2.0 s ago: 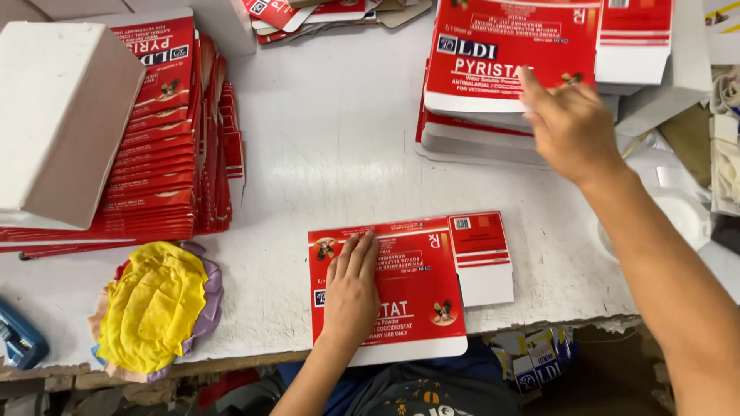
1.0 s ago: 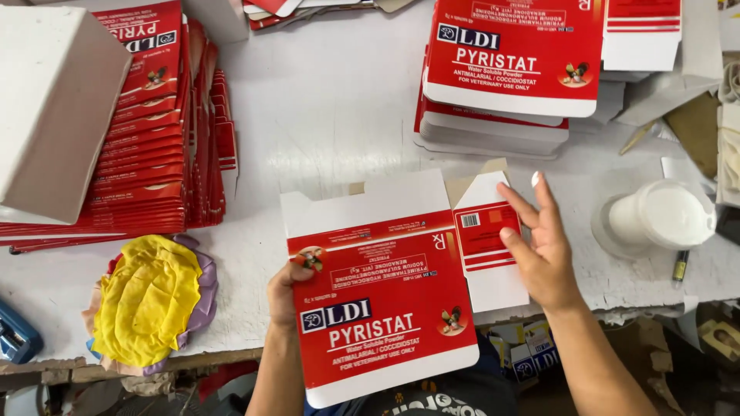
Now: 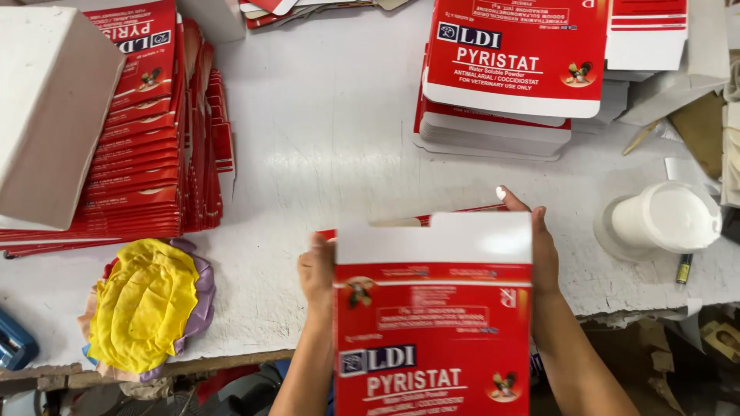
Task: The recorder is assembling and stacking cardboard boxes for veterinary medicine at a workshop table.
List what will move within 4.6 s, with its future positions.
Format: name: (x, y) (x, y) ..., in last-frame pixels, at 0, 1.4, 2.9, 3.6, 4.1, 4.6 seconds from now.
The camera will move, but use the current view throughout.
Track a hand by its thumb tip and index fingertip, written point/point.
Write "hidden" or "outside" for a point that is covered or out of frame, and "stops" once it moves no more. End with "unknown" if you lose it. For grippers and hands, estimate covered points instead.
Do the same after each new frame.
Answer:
red and white Pyristat carton: (432, 318) (424, 284) (413, 290) (419, 288) (407, 314) (393, 296)
left hand: (318, 239)/(325, 273) (401, 273)/(345, 221) (391, 281)/(330, 238) (342, 252)/(340, 222) (318, 248)/(329, 247) (334, 249)/(323, 231)
right hand: (533, 211)/(501, 195) (630, 229)/(668, 206) (378, 255)/(365, 222) (504, 206)/(555, 143) (456, 213)/(466, 162) (424, 207)/(411, 173)

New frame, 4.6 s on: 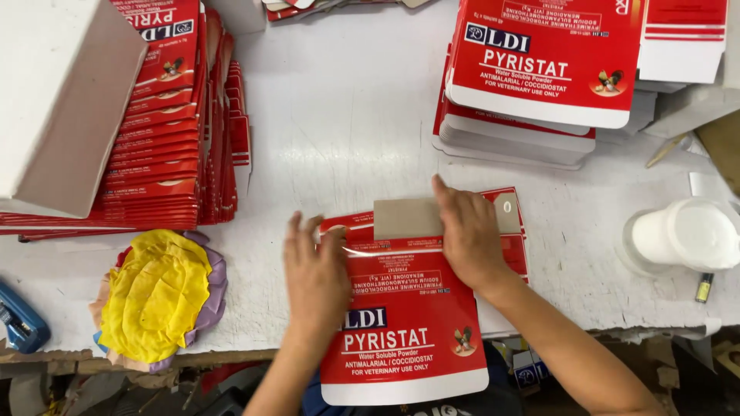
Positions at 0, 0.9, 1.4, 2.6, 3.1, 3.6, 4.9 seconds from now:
red and white Pyristat carton: (407, 303) (427, 312) (405, 291) (404, 208) stops
red and white Pyristat carton: (553, 40) (553, 40) (553, 40) (415, 286) (388, 296) (445, 305) (416, 282)
left hand: (351, 251)/(340, 232) (410, 276)/(345, 218) (387, 226)/(349, 200) (344, 240)/(352, 255) (300, 251)/(304, 236) (353, 222)/(362, 225) (381, 275)/(334, 238)
right hand: (446, 214)/(436, 180) (549, 226)/(549, 184) (488, 200)/(488, 168) (526, 236)/(557, 177) (512, 229)/(535, 178) (547, 224)/(516, 191) (491, 238)/(503, 200)

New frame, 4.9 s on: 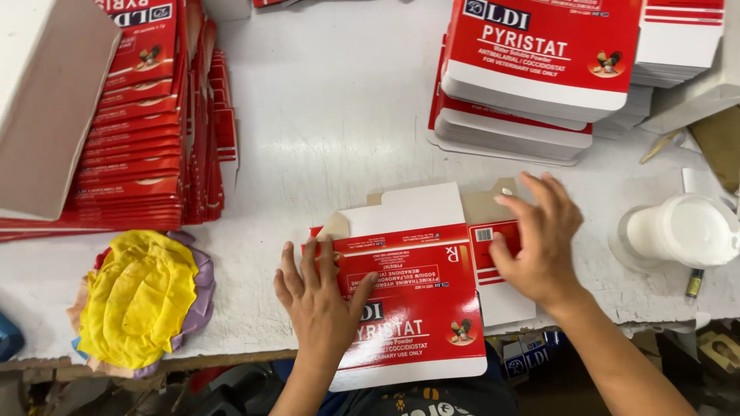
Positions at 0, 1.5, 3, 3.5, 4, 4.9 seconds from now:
red and white Pyristat carton: (410, 287) (392, 305) (387, 292) (409, 305) (384, 300) (401, 283)
left hand: (375, 280)/(325, 243) (308, 257)/(305, 245) (361, 239)/(303, 202) (386, 260)/(349, 235) (422, 240)/(391, 192) (415, 256)/(394, 205)
right hand: (486, 239)/(498, 201) (430, 206)/(426, 167) (467, 200)/(466, 168) (507, 211)/(506, 171) (454, 192)/(449, 153) (484, 202)/(483, 167)

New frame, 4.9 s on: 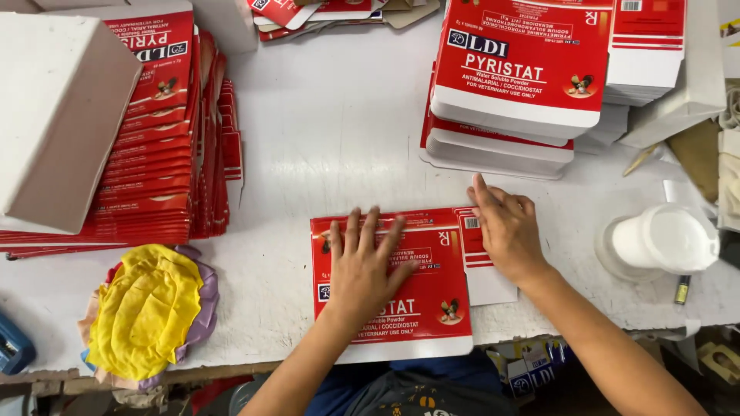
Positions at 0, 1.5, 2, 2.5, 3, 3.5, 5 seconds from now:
red and white Pyristat carton: (532, 40) (532, 40) (562, 20) (403, 277) (388, 286) (407, 299) (415, 271)
left hand: (412, 259)/(392, 210) (405, 261)/(398, 237) (393, 253)/(386, 222) (325, 234)/(338, 244) (299, 254)/(300, 251) (322, 235)/(330, 248) (386, 270)/(332, 222)
right hand: (478, 208)/(475, 174) (545, 105)/(546, 36) (581, 92)/(568, 74) (534, 224)/(592, 164) (510, 237)/(538, 173) (538, 232)/(518, 210) (671, 257)/(717, 222)

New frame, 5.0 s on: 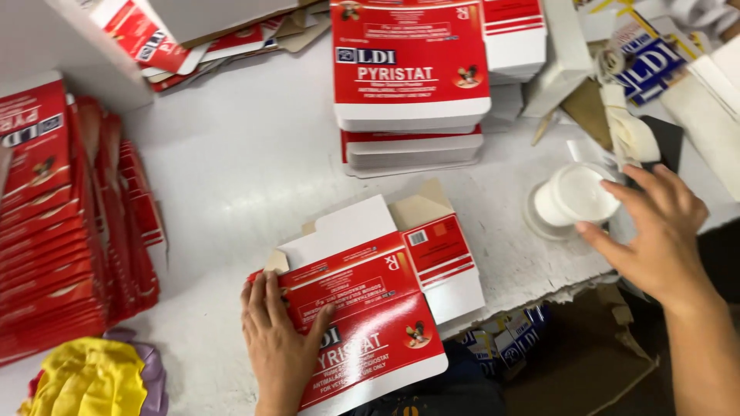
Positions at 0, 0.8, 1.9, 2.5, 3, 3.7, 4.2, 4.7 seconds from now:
red and white Pyristat carton: (361, 300) (367, 299) (364, 305) (352, 314) (337, 321) (342, 329) (340, 313) (336, 319)
left hand: (333, 307)/(265, 274) (333, 307)/(273, 274) (339, 310)/(277, 278) (335, 310)/(269, 283) (278, 300)/(260, 277) (256, 290)/(260, 290) (336, 293)/(278, 261) (348, 296)/(280, 261)
right hand: (584, 228)/(611, 188) (575, 232)/(587, 202) (463, 213)/(448, 205) (306, 289)/(286, 269) (417, 221)/(439, 159) (364, 219)/(354, 184) (385, 216)/(380, 184) (398, 209)/(386, 191)

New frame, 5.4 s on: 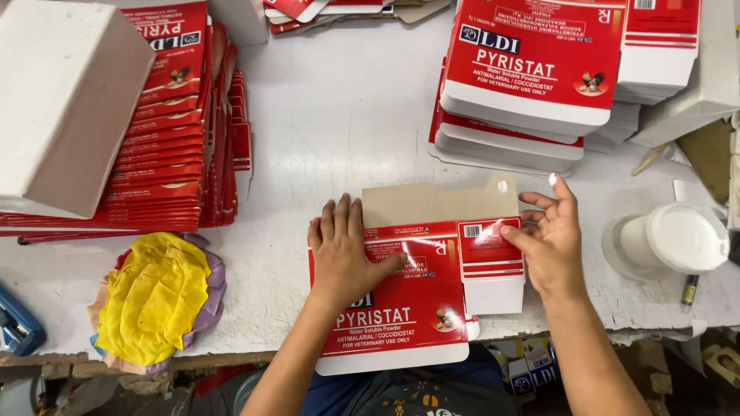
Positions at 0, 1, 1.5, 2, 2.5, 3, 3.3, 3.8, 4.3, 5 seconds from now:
red and white Pyristat carton: (399, 287) (403, 302) (399, 286) (403, 283) (403, 283) (403, 283) (403, 283) (403, 283) hidden hidden
red and white Pyristat carton: (541, 40) (541, 40) (541, 40) (557, 33) (539, 50) (410, 269) (408, 270) (455, 280) (402, 277) (413, 281)
left hand: (402, 265)/(350, 204) (382, 235)/(353, 231) (409, 259)/(393, 217) (412, 268)/(403, 237) (395, 260)/(392, 229) (342, 230)/(355, 244) (322, 235)/(338, 244) (354, 224)/(350, 207) (346, 244)/(327, 207) (387, 274)/(338, 230)
right hand: (504, 231)/(545, 178) (507, 211)/(496, 178) (478, 206)/(488, 162) (553, 104)/(555, 52) (532, 141)/(542, 77) (520, 235)/(549, 171) (541, 211)/(594, 146) (516, 218)/(522, 180) (511, 239)/(527, 179) (506, 238)/(516, 200)

